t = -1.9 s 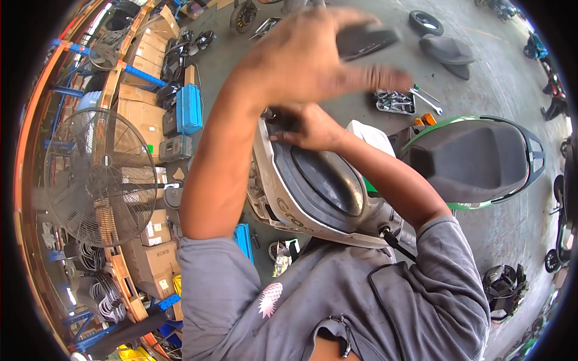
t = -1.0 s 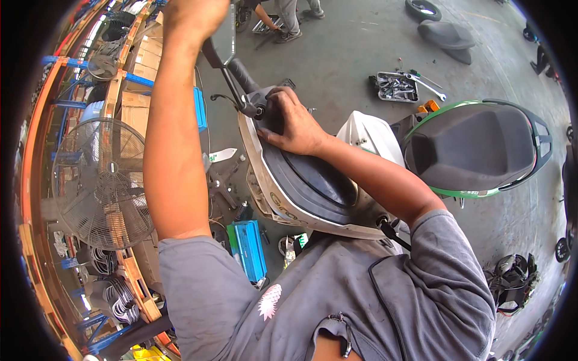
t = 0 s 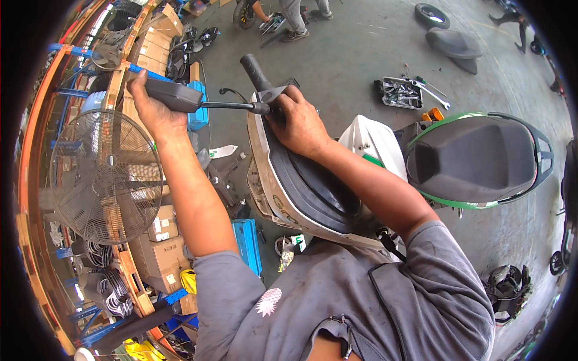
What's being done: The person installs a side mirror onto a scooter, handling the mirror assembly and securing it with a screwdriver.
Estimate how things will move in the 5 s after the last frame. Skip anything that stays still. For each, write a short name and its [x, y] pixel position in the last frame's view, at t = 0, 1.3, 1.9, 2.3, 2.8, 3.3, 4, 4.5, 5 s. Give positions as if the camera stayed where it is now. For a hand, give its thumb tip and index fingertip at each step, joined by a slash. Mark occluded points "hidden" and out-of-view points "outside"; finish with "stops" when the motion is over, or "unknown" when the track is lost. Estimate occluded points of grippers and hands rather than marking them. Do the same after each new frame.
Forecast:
black side mirror: [170, 95] [205, 40] [235, 23] [204, 34] [209, 50] [211, 38] [194, 42] hidden hidden
scooter handlebar with dashboard: [316, 183] [324, 183] [328, 182] [337, 179] [351, 168] [338, 161] [320, 148] [322, 136] [301, 130]
left hand: [140, 72]/[148, 75] [173, 47]/[213, 62] [210, 19]/[243, 35] [247, 10]/[252, 1] [206, 10]/[216, 10] [204, 11]/[223, 8] [337, 240]/[335, 232] [306, 245]/[273, 229] [250, 242]/[230, 229]
right hand: [270, 116]/[272, 104] [270, 148]/[274, 89] [277, 137]/[285, 84] [262, 117]/[270, 104] [285, 116]/[287, 102] [281, 110]/[291, 89] [414, 244]/[423, 224] [330, 318]/[321, 288] [399, 251]/[399, 236]

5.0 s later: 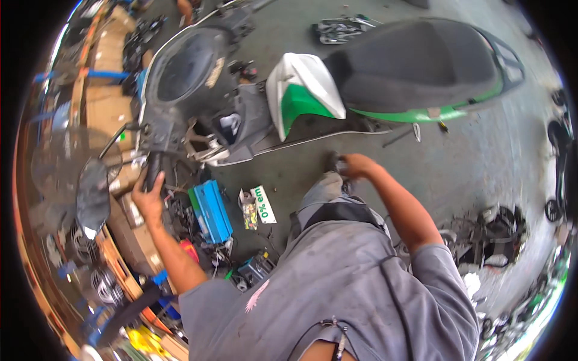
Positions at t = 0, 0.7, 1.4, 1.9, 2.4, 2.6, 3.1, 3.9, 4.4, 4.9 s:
long green-handled screwdriver: hidden hidden [373, 24] [373, 24] [373, 24] [373, 24] [373, 24] [377, 19] outside hidden
left hand: [160, 173]/[147, 166] [425, 124]/[425, 110] [481, 69]/[465, 43] [478, 83]/[464, 62] [471, 67]/[463, 60] [458, 46]/[455, 52] [486, 71]/[491, 80] [479, 63]/[481, 70] [463, 41]/[461, 47] unknown
right hand: [341, 176]/[340, 160] [447, 192]/[447, 189] [431, 173]/[430, 174] [498, 157]/[497, 157] [503, 77]/[503, 78] [475, 43]/[474, 44] [403, 38]/[399, 34] [391, 28]/[393, 29] outside unknown

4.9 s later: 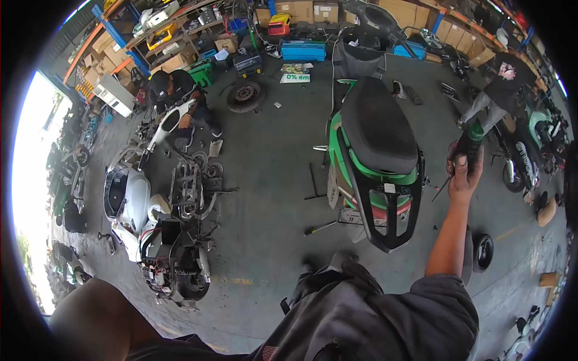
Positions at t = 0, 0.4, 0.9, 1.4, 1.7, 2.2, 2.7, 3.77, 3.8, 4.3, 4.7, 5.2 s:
long green-handled screwdriver: [461, 162] [418, 118] [339, 59] [342, 20] [339, 13] outside outside [374, 32] [374, 32] [373, 29] [354, 13] outside
right hand: [461, 156]/[461, 139] [406, 118]/[422, 99] [351, 84]/[353, 86] [335, 32]/[342, 36] [332, 25]/[339, 28] [324, 20]/[328, 25] [314, 18]/[322, 26] [378, 34]/[375, 44] [378, 34]/[375, 44] [373, 32]/[374, 40] [360, 21]/[364, 26] [343, 28]/[353, 28]

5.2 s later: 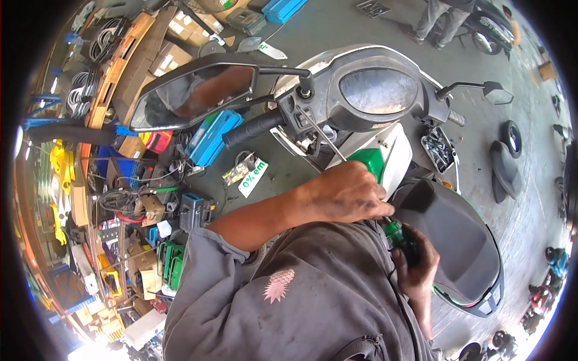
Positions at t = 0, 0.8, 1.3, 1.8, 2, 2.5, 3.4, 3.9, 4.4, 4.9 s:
long green-handled screwdriver: [368, 192] [324, 191] [327, 192] [328, 200] [330, 199] [361, 223] [351, 221] [352, 205] [361, 207] [362, 222]
left hand: [375, 216]/[386, 210] [321, 228]/[333, 228] [321, 226]/[339, 229] [291, 129]/[297, 80] [291, 118]/[298, 77] [291, 141]/[292, 118] [332, 167]/[338, 165] [332, 170]/[338, 168] [330, 155]/[296, 129] [320, 137]/[299, 134]
right hand: [395, 252]/[407, 228] [325, 264]/[338, 252] [319, 266]/[340, 254] [353, 261]/[335, 248] [344, 258]/[353, 243] [407, 278]/[410, 264] [351, 244]/[351, 234] [350, 218]/[353, 217] [355, 214]/[353, 203] [341, 213]/[358, 204]

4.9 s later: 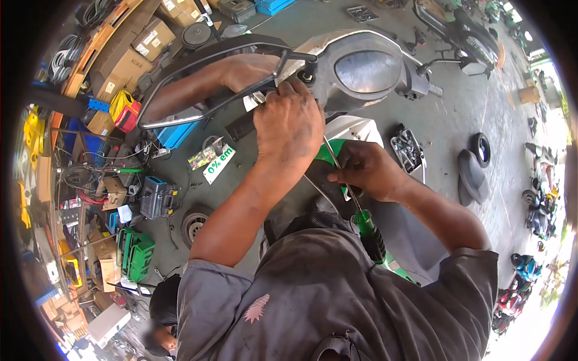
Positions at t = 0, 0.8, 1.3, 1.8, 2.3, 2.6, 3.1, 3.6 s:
long green-handled screwdriver: [350, 190] [348, 181] [354, 198] [363, 217] [372, 219] [391, 197] [426, 140] [434, 134]
left hand: [314, 100]/[295, 94] [313, 103]/[294, 86] [305, 119]/[292, 118] [296, 164]/[289, 167] [295, 157]/[289, 159] [382, 151]/[385, 151] [426, 95]/[423, 96] [429, 91]/[425, 91]
right hand: [329, 178]/[345, 173] [331, 165]/[332, 164] [349, 205]/[354, 202] [371, 240]/[364, 224] [368, 252]/[370, 237] [382, 236]/[392, 221] [434, 176]/[433, 170] [455, 163]/[441, 163]

